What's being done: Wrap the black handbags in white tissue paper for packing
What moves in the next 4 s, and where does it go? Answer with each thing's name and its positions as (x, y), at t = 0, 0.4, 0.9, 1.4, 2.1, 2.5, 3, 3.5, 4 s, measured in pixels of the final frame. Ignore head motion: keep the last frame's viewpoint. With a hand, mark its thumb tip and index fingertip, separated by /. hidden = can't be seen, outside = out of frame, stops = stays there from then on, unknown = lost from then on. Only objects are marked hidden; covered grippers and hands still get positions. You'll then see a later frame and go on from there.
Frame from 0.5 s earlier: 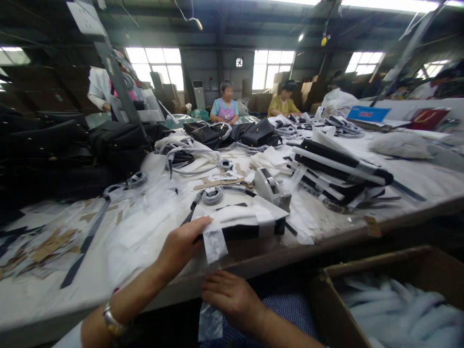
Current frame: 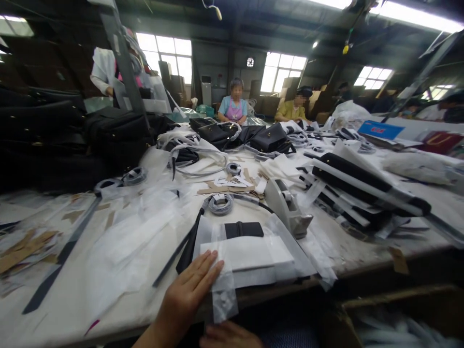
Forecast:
black handbag wrapped in white tissue: (243, 251) (239, 251) (233, 253) (230, 255) (231, 251) (235, 255) (232, 261) (228, 256) (230, 256)
white tissue strip: (224, 288) (218, 258) (219, 240) (214, 244) (211, 267) (211, 258) (209, 244) (202, 204) (211, 231)
left hand: (204, 279)/(221, 265) (202, 282)/(219, 266) (202, 281)/(219, 269) (198, 280)/(213, 274) (201, 278)/(212, 270) (203, 280)/(212, 269) (196, 280)/(210, 267) (198, 279)/(212, 269) (201, 278)/(213, 270)

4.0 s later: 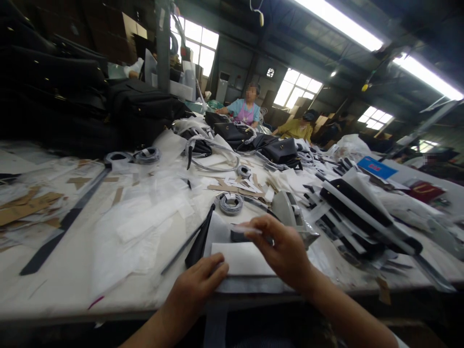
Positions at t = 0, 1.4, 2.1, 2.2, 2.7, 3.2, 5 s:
black handbag wrapped in white tissue: (245, 257) (256, 258) (258, 255) (257, 255) (256, 253) (258, 255) (256, 242)
white tissue strip: (245, 230) (228, 257) (231, 247) (231, 247) (231, 248) (232, 250) hidden
left hand: (215, 273)/(226, 268) (215, 289)/(226, 284) (218, 275)/(229, 271) (219, 274)/(229, 270) (213, 273)/(225, 269) (220, 280)/(225, 277) (220, 259)/(233, 250)
right hand: (248, 234)/(247, 233) (232, 296)/(226, 284) (235, 280)/(230, 272) (233, 280)/(229, 270) (231, 280)/(226, 272) (234, 285)/(227, 275) unknown

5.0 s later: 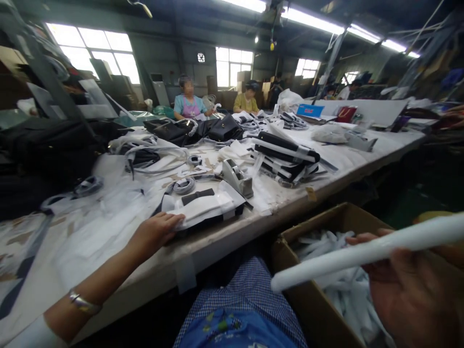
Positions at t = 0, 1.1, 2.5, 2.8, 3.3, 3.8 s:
white foam tube: hidden (200, 288) (170, 263) (178, 249) (178, 242) (182, 233)
left hand: (173, 230)/(184, 220) (179, 223)/(190, 213) (180, 219)/(191, 215) (180, 219)/(192, 216) (182, 220)/(193, 215) (187, 220)/(191, 219)

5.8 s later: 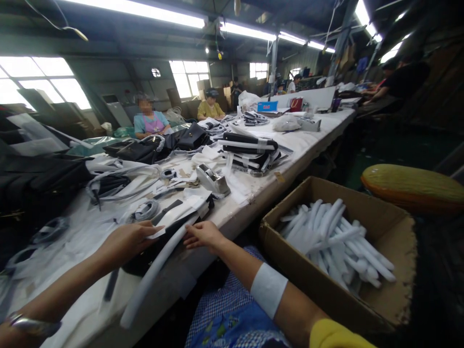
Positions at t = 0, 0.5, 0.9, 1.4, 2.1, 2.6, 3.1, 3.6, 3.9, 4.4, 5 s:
black handbag wrapped in white tissue: (173, 224) (169, 226) (163, 224) (158, 222) (153, 223) (158, 220) (158, 218) (162, 223) (168, 218) stops
white foam tube: (164, 255) (157, 260) (154, 259) (149, 257) (145, 261) (146, 257) (146, 252) (142, 256) (152, 249) (153, 244) (153, 241)
left hand: (158, 236)/(164, 232) (131, 251)/(152, 236) (174, 246)/(178, 225) (184, 232)/(183, 221) (172, 231)/(176, 226) (174, 236)/(182, 222) (179, 228)/(181, 223) (178, 241)/(182, 237) (182, 235)/(189, 231) (185, 234)/(190, 229) (186, 232)/(191, 226)
right hand: (187, 222)/(189, 231) (209, 212)/(205, 209) (206, 223)/(207, 221) (206, 216)/(198, 214) (201, 217)/(194, 216) (196, 209)/(198, 215) (197, 206)/(198, 210) (201, 219)/(202, 231) (202, 218)/(203, 224) (206, 217)/(202, 221) (202, 215)/(208, 218)

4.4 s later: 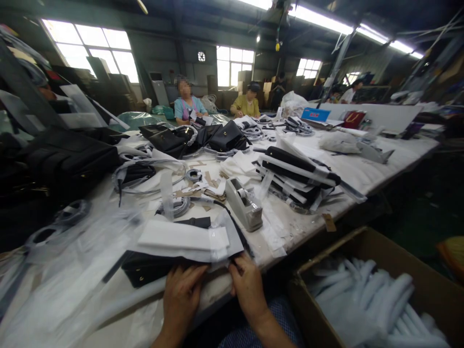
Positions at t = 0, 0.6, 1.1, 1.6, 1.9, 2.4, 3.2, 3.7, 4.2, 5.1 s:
white foam tube: (161, 285) (162, 283) (200, 266) (206, 268) (197, 270) (169, 286) (174, 276) (184, 278) (190, 269) (190, 269)
left hand: (200, 275)/(207, 267) (201, 272)/(209, 264) (206, 263)/(212, 244) (204, 264)/(209, 244) (185, 267)/(196, 248) (149, 304)/(153, 286) (166, 275)/(175, 253) (161, 293)/(178, 271) (163, 293)/(178, 271) (160, 286)/(174, 266)
right hand: (231, 262)/(224, 264) (227, 262)/(232, 264) (239, 256)/(245, 252) (252, 248)/(257, 250) (258, 253)/(256, 245) (193, 279)/(180, 264) (189, 270)/(180, 255) (208, 273)/(189, 265) (149, 299)/(150, 296) outside

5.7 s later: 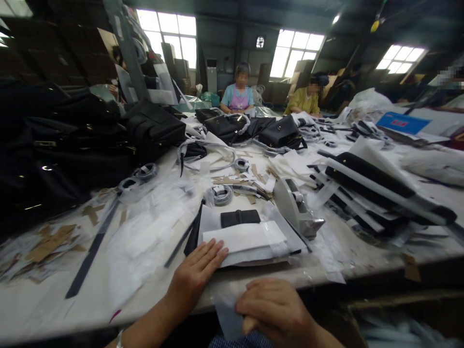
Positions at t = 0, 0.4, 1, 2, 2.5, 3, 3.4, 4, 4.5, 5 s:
clear tape piece with tissue scrap: (228, 314) hidden hidden (215, 318) (215, 318) (215, 318) (215, 318) (215, 318) (213, 308) (204, 317)
white tissue strip: (206, 180) (205, 188) (217, 179) (209, 255) (212, 276) (213, 250) (214, 244) (216, 235) hidden hidden
left hand: (210, 263)/(226, 250) (210, 264)/(226, 251) (209, 263)/(226, 251) (209, 262)/(216, 252) (204, 261)/(214, 254) (199, 270)/(215, 253) (207, 259)/(215, 247) (203, 257)/(213, 248) (203, 264)/(213, 257) (199, 269)/(217, 259)
right hand: (245, 314)/(234, 304) (208, 203)/(214, 199) (211, 201)/(216, 202) (228, 264)/(208, 263) (229, 288)/(218, 274) (217, 262)/(214, 253) (217, 259)/(216, 252) (217, 255)/(215, 251) (231, 309)/(213, 303) (218, 314)/(209, 311)

